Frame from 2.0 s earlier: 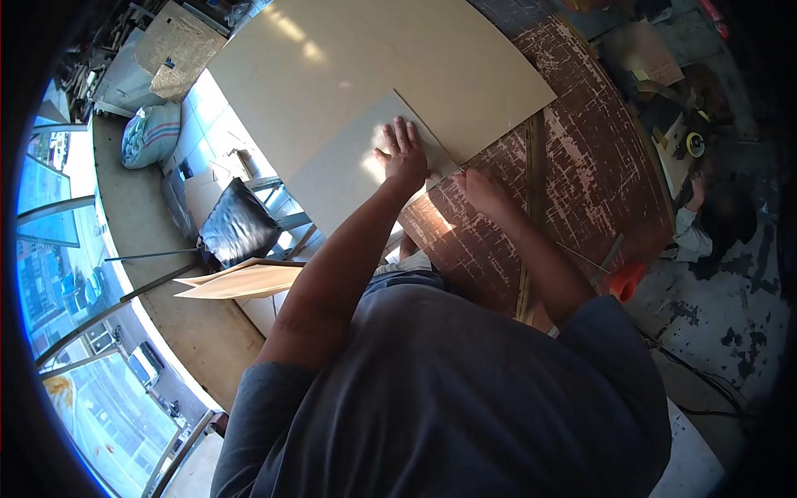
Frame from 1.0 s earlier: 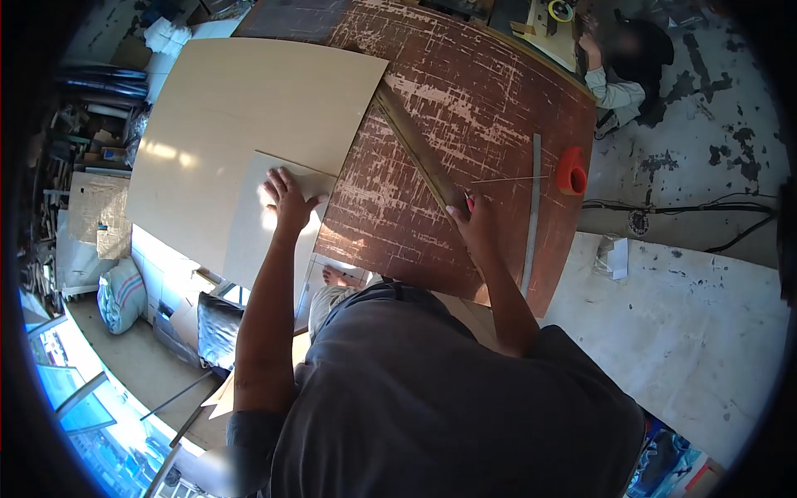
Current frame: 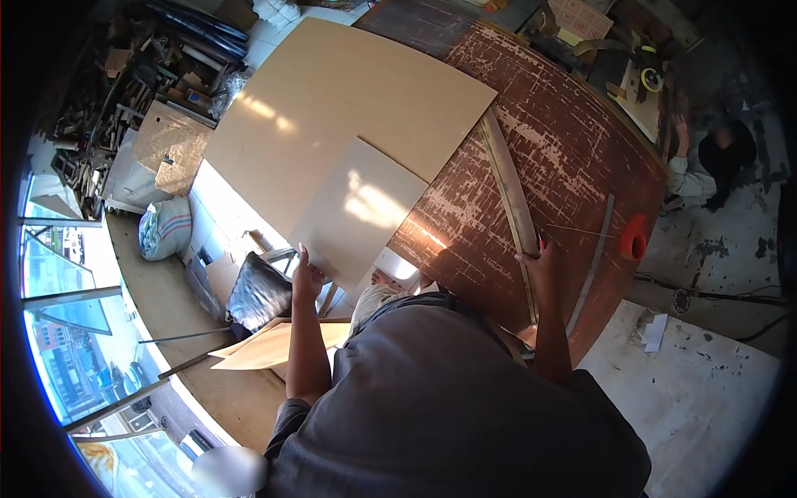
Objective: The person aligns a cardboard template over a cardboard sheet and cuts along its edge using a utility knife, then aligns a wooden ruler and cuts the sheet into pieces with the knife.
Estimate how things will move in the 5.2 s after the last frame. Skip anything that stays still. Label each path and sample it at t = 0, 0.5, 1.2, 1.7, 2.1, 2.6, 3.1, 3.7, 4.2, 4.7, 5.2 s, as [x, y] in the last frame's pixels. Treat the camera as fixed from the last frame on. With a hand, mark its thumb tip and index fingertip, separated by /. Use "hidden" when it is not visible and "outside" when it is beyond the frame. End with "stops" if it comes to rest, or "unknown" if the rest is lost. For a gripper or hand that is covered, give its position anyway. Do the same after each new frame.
small grey cardboard template: [357, 214] [357, 212] [361, 211] [394, 229] [417, 230] [417, 229] [411, 231] [362, 203] [340, 186] stops
large brown cardboard sheet: [349, 131] [347, 129] [346, 128] [374, 142] [388, 147] [381, 147] stops
red utility knife: [543, 244] [571, 245] [590, 242] [587, 243] [586, 241] [567, 229] [484, 187] [421, 140] [397, 125] stops
long wooden ruler: [517, 205] [530, 189] [559, 167] [560, 173] stops
left hand: [302, 247]/[316, 249] [308, 247]/[317, 243] [307, 243]/[310, 236] [339, 261]/[342, 253] [364, 264]/[367, 259] [355, 268]/[361, 277] [359, 273]/[366, 282] [307, 240]/[310, 246] [289, 222]/[293, 229] stops
right hand: [519, 256]/[544, 241] [551, 239]/[566, 236] [572, 236]/[598, 227] [564, 236]/[596, 233] [563, 234]/[595, 229] [552, 220]/[567, 220] [471, 188]/[481, 179] [405, 150]/[414, 146] [382, 135]/[390, 129] stops

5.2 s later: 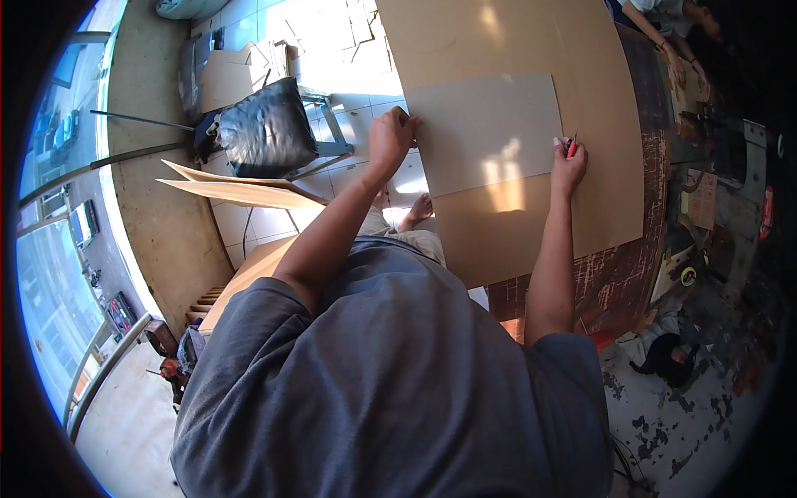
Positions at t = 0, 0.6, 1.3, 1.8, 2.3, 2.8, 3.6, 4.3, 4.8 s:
red utility knife: [572, 148] [570, 147] [569, 145] [568, 145] [568, 144] [567, 144] [575, 133] [566, 130] [566, 139]
left hand: [418, 117]/[411, 126] [418, 118]/[407, 114] [425, 141]/[406, 107] [434, 196]/[429, 201] [442, 193]/[433, 204] [533, 138]/[538, 115] [538, 151]/[553, 106] stops

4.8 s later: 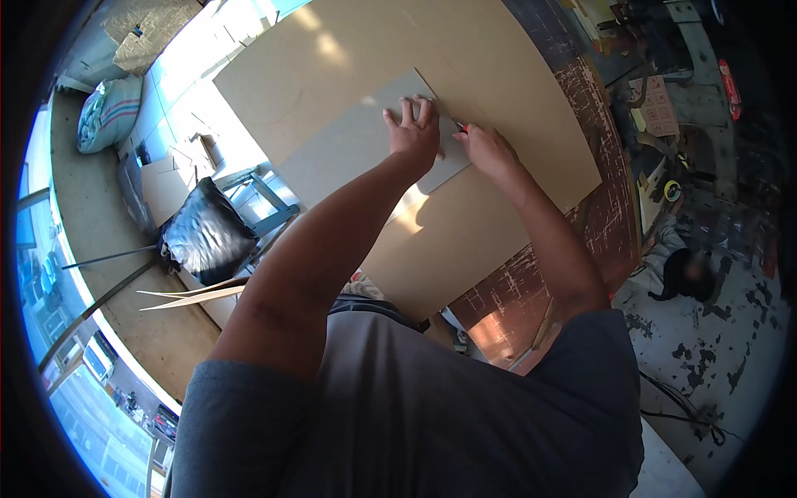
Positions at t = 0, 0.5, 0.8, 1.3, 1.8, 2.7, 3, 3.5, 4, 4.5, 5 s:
small grey cardboard template: [371, 152] [370, 150] [372, 153] [369, 152] [382, 162] [331, 123] [322, 107] [290, 65] [292, 61] [298, 60] [299, 57]
red utility knife: [462, 127] [458, 115] [455, 116] [464, 127] [443, 221] [446, 148] [440, 117] [406, 58] stops
left hand: [433, 153]/[428, 104] [432, 151]/[428, 103] [435, 154]/[429, 104] [435, 155]/[429, 103] [388, 148]/[385, 112] [268, 168]/[275, 165] [255, 140]/[259, 132] [233, 99]/[235, 91] [239, 99]/[239, 90] [240, 104]/[233, 92] [233, 107]/[238, 97]
right hand: [460, 133]/[469, 131] [456, 122]/[468, 128] [453, 122]/[462, 121] [460, 133]/[469, 133] [437, 207]/[431, 203] [426, 144]/[436, 131] [420, 112]/[430, 104] [384, 55]/[399, 48] [387, 52]/[400, 47] [392, 53]/[403, 50] [392, 57]/[404, 52]

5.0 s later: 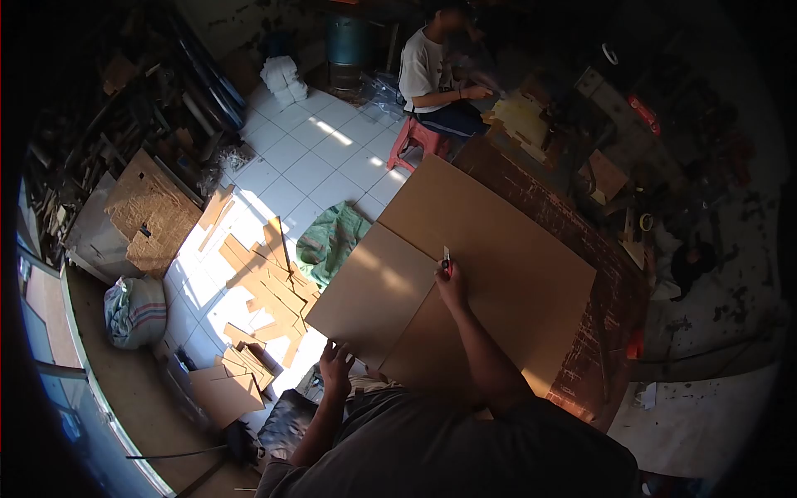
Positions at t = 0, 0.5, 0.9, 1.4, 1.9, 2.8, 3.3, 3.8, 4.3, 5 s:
left hand: [344, 345]/[337, 334] [361, 362]/[367, 361] [366, 358]/[366, 369] [368, 359]/[371, 372] [347, 346]/[351, 355] [335, 338]/[314, 327] [325, 329]/[304, 317] [324, 329]/[307, 318] [323, 328]/[306, 319] [337, 336]/[339, 345]

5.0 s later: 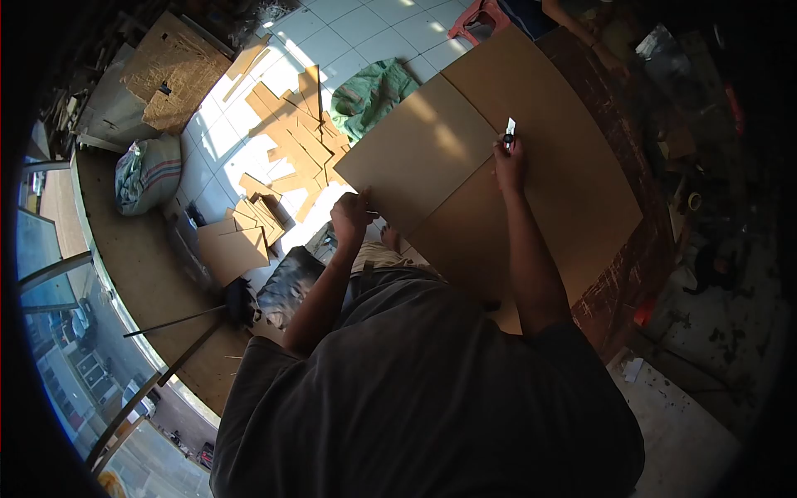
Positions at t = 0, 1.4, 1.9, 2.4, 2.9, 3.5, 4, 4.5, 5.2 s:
small grey cardboard template: [417, 153] [426, 152] [428, 153] [427, 152] [420, 150] [421, 150] [420, 150] [420, 151] [434, 158]
left hand: [368, 190]/[368, 202] [386, 203]/[383, 225] [388, 208]/[385, 228] [396, 213]/[392, 233] [395, 213]/[396, 233] [400, 224]/[397, 238] [399, 222]/[399, 240] [408, 240]/[400, 258] [442, 91]/[422, 82]

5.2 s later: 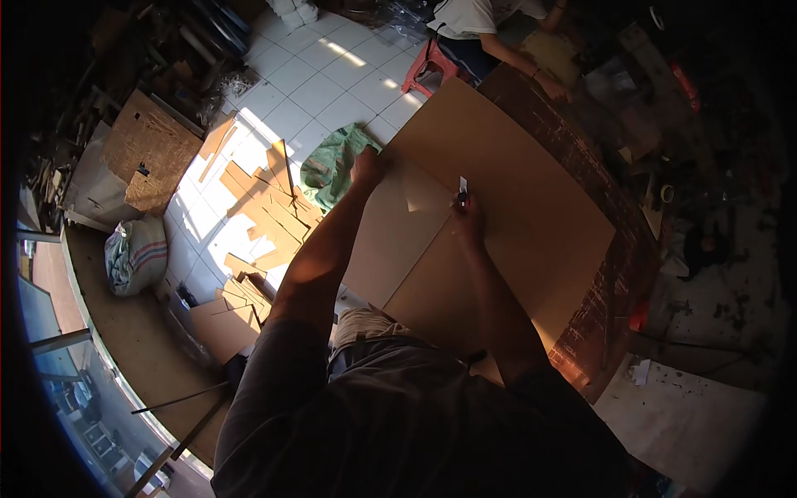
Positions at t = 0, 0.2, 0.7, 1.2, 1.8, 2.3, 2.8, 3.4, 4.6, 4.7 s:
red utility knife: [463, 194] [461, 194] [410, 150] [403, 149] [403, 152] [402, 143] [401, 149] [403, 142] stops
right hand: [452, 202]/[457, 198] [450, 202]/[457, 198] [413, 155]/[421, 154] [408, 155]/[417, 154] [410, 157]/[417, 157] [407, 150]/[416, 145] [407, 155]/[414, 153] [408, 150]/[418, 146] stops

